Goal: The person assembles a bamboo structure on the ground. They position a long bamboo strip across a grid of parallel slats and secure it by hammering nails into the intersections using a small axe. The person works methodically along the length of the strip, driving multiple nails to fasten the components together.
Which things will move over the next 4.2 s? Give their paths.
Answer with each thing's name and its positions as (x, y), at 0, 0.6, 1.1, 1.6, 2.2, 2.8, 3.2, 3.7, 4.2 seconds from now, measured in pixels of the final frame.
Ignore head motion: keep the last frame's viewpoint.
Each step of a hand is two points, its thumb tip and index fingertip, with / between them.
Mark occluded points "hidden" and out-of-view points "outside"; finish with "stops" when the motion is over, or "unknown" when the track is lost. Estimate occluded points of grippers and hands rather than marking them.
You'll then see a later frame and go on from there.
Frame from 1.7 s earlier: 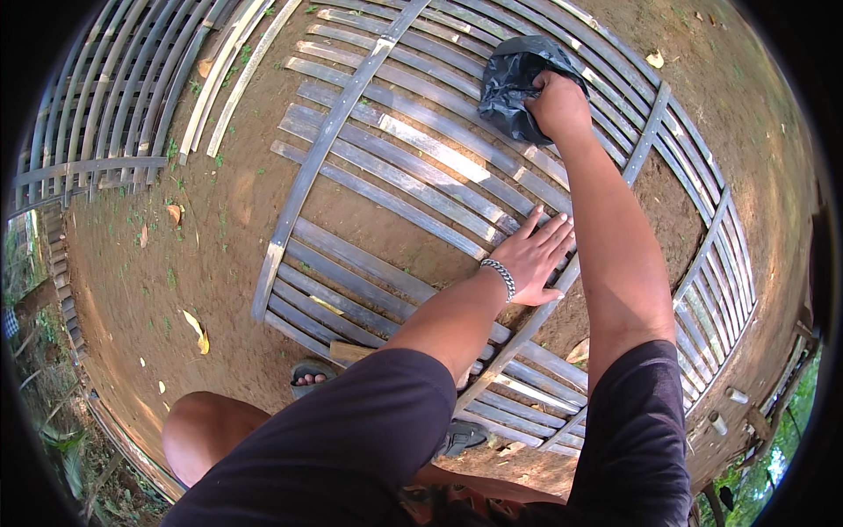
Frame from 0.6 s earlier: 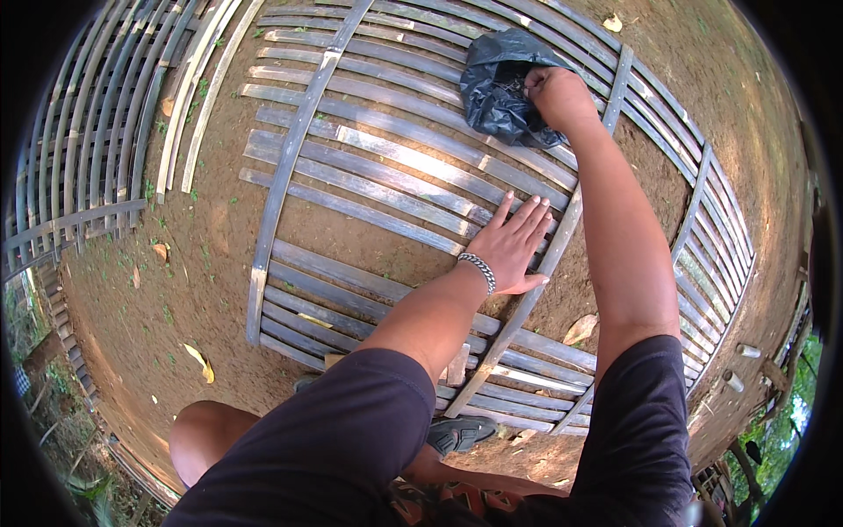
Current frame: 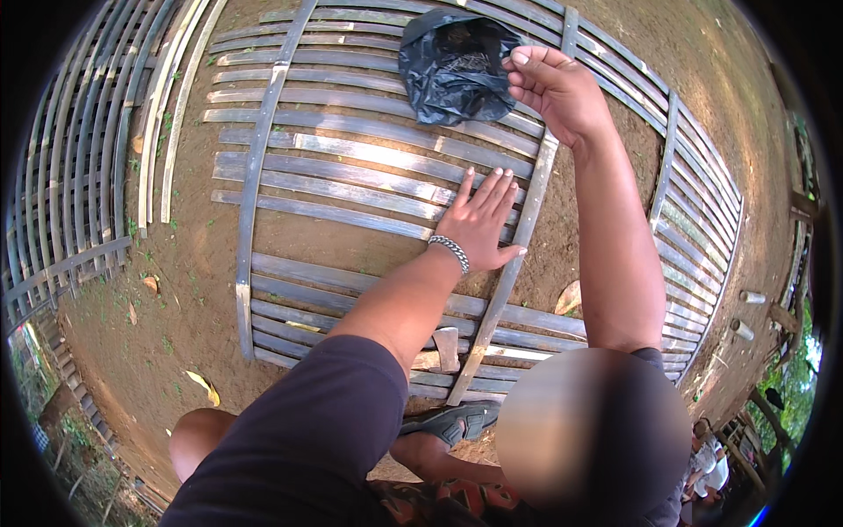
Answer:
small axe with wooden handle: (429, 358) (429, 358) (429, 358) (427, 379) (416, 368) (502, 357) (530, 292) (530, 283) (522, 285)
small metal nail: (506, 59) (503, 223) (503, 223) (504, 222) (503, 222) (504, 222) (503, 222) (501, 220) hidden
left hand: (520, 246)/(510, 183) (498, 228)/(509, 215) (496, 224)/(494, 220) (500, 222)/(497, 219) (497, 219)/(496, 217) (497, 220)/(496, 217) (497, 221)/(497, 218) (495, 218)/(493, 216) (422, 208)/(423, 204)
right hand: (517, 57)/(510, 57) (503, 229)/(507, 230) (499, 287)/(511, 279) (453, 350)/(461, 338) (383, 363)/(408, 350) (467, 342)/(509, 326) (505, 267)/(540, 264) stops

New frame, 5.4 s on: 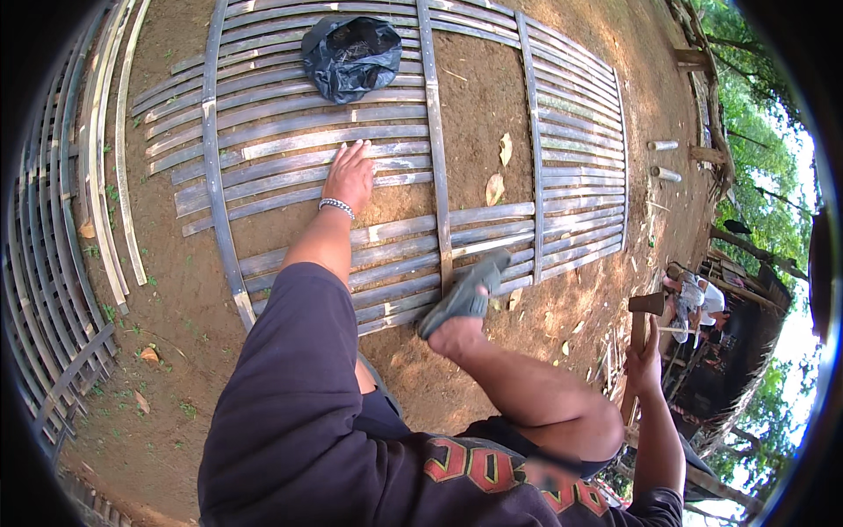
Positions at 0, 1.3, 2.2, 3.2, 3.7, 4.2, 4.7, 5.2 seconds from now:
small axe with wooden handle: (640, 340) (495, 216) (486, 217) (461, 198) (466, 195) (467, 190) (474, 188) (474, 195)
left hand: (370, 170)/(370, 166) (397, 175)/(397, 171) (424, 169)/(424, 167) (425, 172)/(427, 169) (426, 172)/(426, 170) (427, 171)/(427, 169) (427, 174)/(427, 167) (449, 119)/(453, 95)
right hand: (630, 352)/(651, 318) (497, 232)/(497, 203) (495, 241)/(492, 219) (473, 218)/(473, 202) (476, 214)/(477, 197) stops

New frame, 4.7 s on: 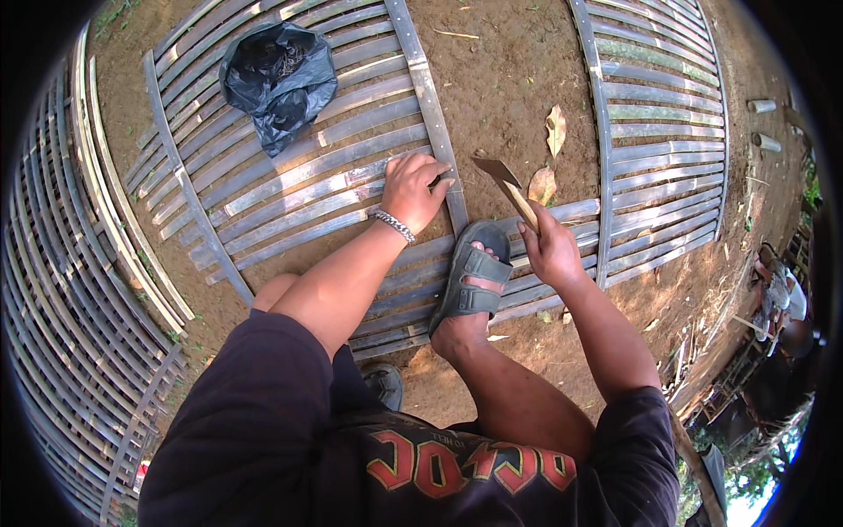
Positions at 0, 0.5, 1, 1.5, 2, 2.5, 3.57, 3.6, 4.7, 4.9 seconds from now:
small axe with wooden handle: (512, 192) (511, 204) (502, 198) (536, 215) (503, 198) (522, 224) (601, 256) (608, 270) (561, 320) (559, 321)
left hand: (446, 179)/(446, 170) (471, 96)/(470, 60) stops
right hand: (524, 226)/(527, 202) (518, 231)/(521, 206) (524, 228)/(521, 205) (521, 229)/(524, 205) (521, 230)/(519, 205) (520, 225)/(517, 211) (577, 292)/(594, 276) (584, 305)/(602, 290) (526, 351)/(541, 338) (524, 352)/(540, 337)

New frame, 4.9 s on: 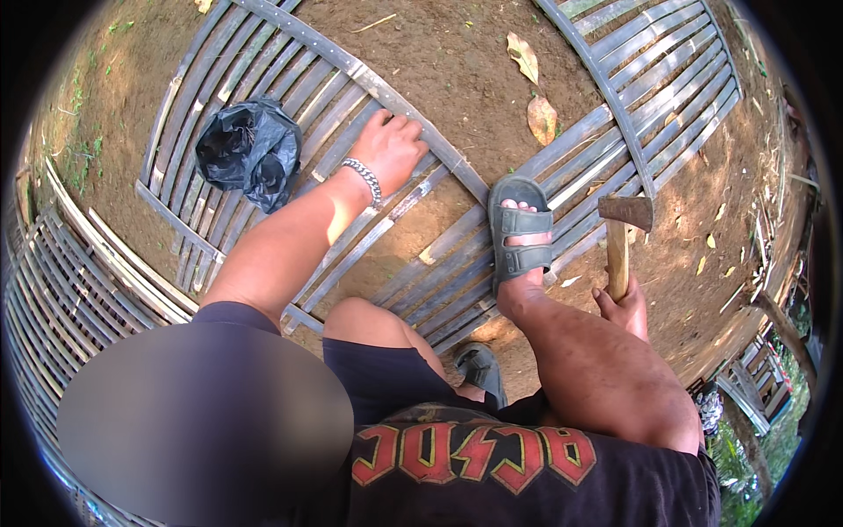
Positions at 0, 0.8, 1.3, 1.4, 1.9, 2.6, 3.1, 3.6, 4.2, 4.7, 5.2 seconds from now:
left hand: (410, 153)/(413, 153) (388, 170)/(387, 159) (433, 187)/(415, 153) (434, 185)/(413, 153) (435, 184)/(410, 151) (431, 189)/(406, 159) (439, 184)/(405, 161) (455, 170)/(410, 155) (446, 191)/(405, 150) (438, 185)/(397, 162) (450, 164)/(415, 156)

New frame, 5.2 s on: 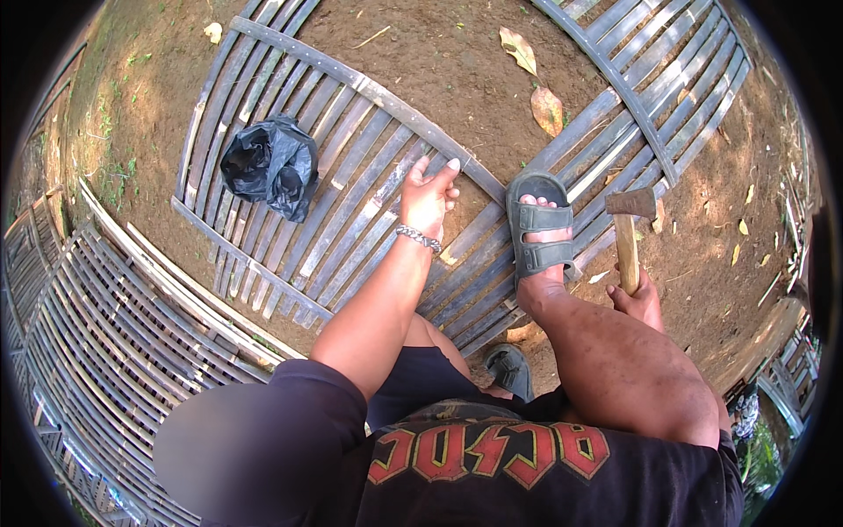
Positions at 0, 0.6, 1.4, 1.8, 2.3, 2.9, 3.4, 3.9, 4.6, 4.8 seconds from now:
small metal nail: hidden hidden hidden hidden hidden hidden (246, 164) (448, 149) stops
left hand: (460, 164)/(430, 160) (464, 163)/(432, 155) (357, 192)/(351, 186) (274, 159)/(269, 156) (272, 162)/(270, 158) (268, 155)/(262, 158) (248, 167)/(247, 164) (445, 155)/(442, 149) stops
right hand: (609, 287)/(617, 268) (610, 288)/(618, 272) (612, 293)/(620, 274) (611, 292)/(619, 274) (611, 294)/(620, 277) (611, 295)/(620, 278) (610, 296)/(618, 278) (620, 288)/(626, 269) (619, 298)/(626, 285) (632, 290)/(639, 270)

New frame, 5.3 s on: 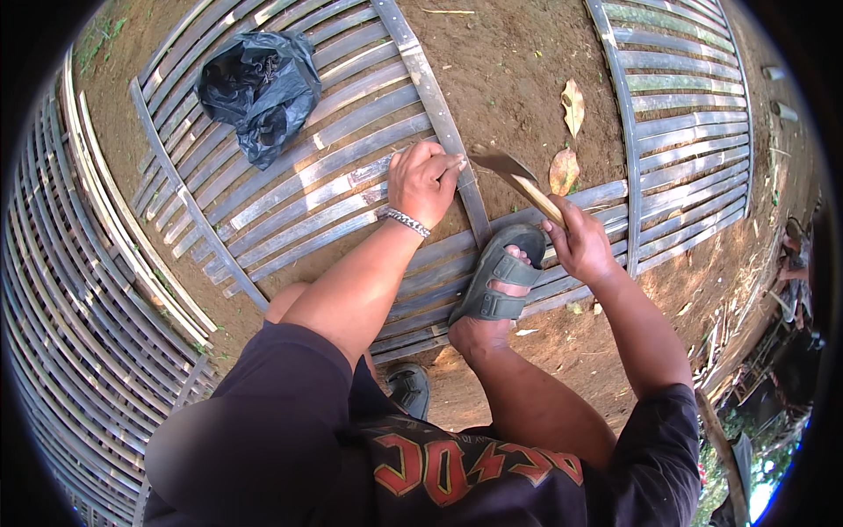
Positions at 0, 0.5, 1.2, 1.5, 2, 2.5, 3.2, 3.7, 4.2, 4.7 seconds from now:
small axe with wooden handle: (527, 188) (516, 182) (531, 191) (532, 191) (527, 184) (532, 161) (483, 122) (479, 117) (478, 118) (490, 120)
left hand: (458, 167)/(455, 164) (455, 171)/(455, 168) (458, 170)/(457, 167) (456, 170)/(457, 167) (457, 172)/(457, 168) (451, 173)/(451, 163) (425, 183)/(422, 168) stops
right hand: (548, 223)/(549, 198) (548, 215)/(545, 194) (549, 214)/(546, 192) (547, 214)/(546, 192) (552, 219)/(552, 200) (533, 203)/(538, 183) (471, 175)/(475, 163) (466, 176)/(472, 162) (465, 176)/(472, 159) (478, 175)/(484, 157)

